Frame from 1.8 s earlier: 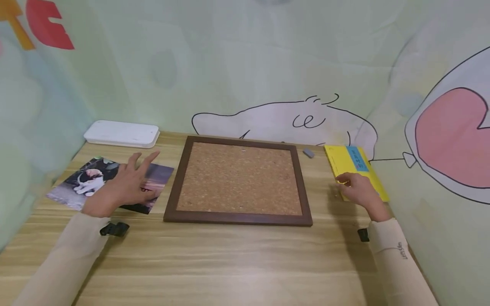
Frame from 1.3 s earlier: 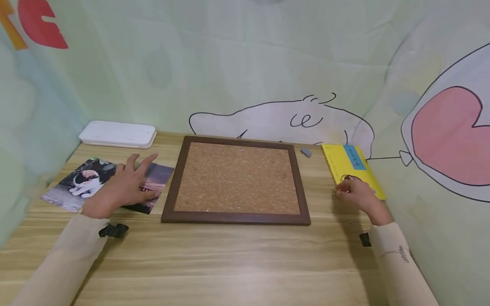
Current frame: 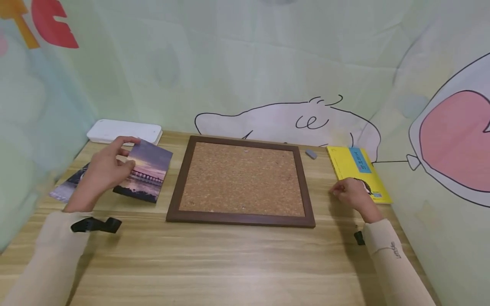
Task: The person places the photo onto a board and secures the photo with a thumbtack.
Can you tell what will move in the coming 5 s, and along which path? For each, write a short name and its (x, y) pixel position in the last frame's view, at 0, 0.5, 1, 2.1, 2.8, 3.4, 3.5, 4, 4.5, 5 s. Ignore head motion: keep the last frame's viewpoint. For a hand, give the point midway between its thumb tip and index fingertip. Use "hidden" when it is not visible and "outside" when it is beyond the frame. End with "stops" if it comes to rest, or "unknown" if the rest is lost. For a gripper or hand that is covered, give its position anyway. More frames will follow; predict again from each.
sunset pier photo: (144, 172) (160, 158) (181, 153) (205, 160) (208, 166) (210, 169) (211, 169) stops
small metal thumbtack: (331, 192) (321, 180) (314, 173) (287, 164) (264, 159) (255, 159) (253, 160) (252, 159) (248, 158) (244, 158)
left hand: (130, 151) (146, 143) (164, 139) (190, 146) (193, 153) (195, 156) (196, 157) (195, 160) stops
right hand: (322, 191) (314, 181) (307, 174) (278, 163) (256, 159) (247, 158) (246, 158) (243, 158) (240, 157) (235, 156)

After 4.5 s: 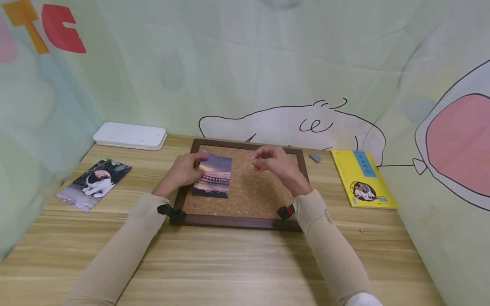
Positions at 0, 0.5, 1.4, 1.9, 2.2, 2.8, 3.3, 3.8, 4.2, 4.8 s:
small metal thumbtack: (251, 161) (247, 160) (237, 159) (231, 160) (228, 160) (225, 161) (223, 163) (220, 164) (219, 164) (216, 164)
right hand: (243, 160) (239, 159) (229, 159) (223, 161) (222, 160) (218, 161) (216, 164) (214, 166) (213, 166) (209, 166)

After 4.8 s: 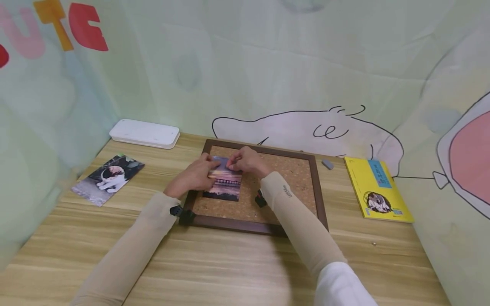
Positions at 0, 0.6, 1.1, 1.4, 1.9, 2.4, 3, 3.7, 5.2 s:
right hand: (220, 167) (221, 164) (221, 163) (221, 164) (221, 164) (221, 164) (222, 164) (222, 164) (245, 170)

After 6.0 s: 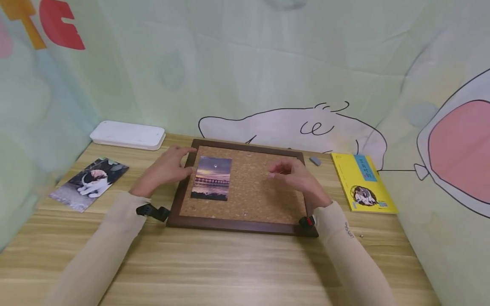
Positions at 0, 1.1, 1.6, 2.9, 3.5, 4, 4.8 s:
cat photo: (90, 184) (90, 184) (90, 184) (90, 184) (97, 184) (100, 182) (108, 186)
left hand: (187, 159) (135, 154) (112, 153) (95, 166) stops
right hand: (261, 173) (293, 188) (308, 198) (340, 215) (349, 227) stops

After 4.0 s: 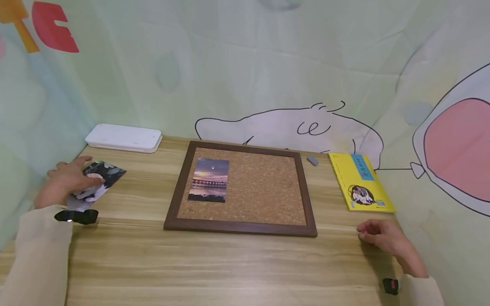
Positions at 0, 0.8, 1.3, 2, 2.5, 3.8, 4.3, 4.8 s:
cat photo: (95, 185) (103, 189) (105, 189) (114, 189) (134, 184) (172, 182) (191, 182) (207, 180)
small metal thumbtack: (358, 234) (357, 234) (356, 231) (353, 213) (350, 206) (330, 189) (323, 186) (313, 181)
left hand: (88, 168) (88, 169) (94, 170) (98, 160) (116, 151) (152, 151) (168, 153) (184, 152)
right hand: (348, 230) (346, 230) (346, 228) (341, 212) (339, 205) (320, 188) (313, 185) (304, 179)

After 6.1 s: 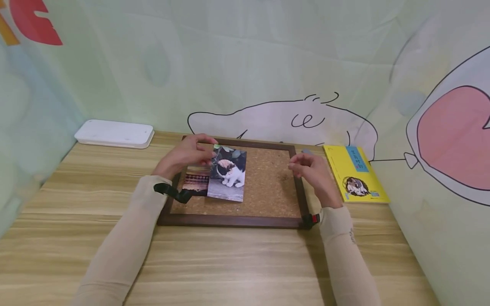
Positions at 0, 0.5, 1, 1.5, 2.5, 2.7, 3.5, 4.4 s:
cat photo: (227, 173) (237, 175) (246, 175) (257, 175) (266, 176) stops
small metal thumbtack: (289, 165) (281, 160) (277, 156) (276, 153) (280, 151) (280, 151) (280, 152) (271, 161)
left hand: (208, 150) (217, 151) (226, 152) (236, 153) (244, 156) (244, 155) (248, 157) (247, 159)
right hand: (281, 163) (273, 158) (269, 154) (269, 151) (272, 149) (272, 149) (273, 149) (262, 161)

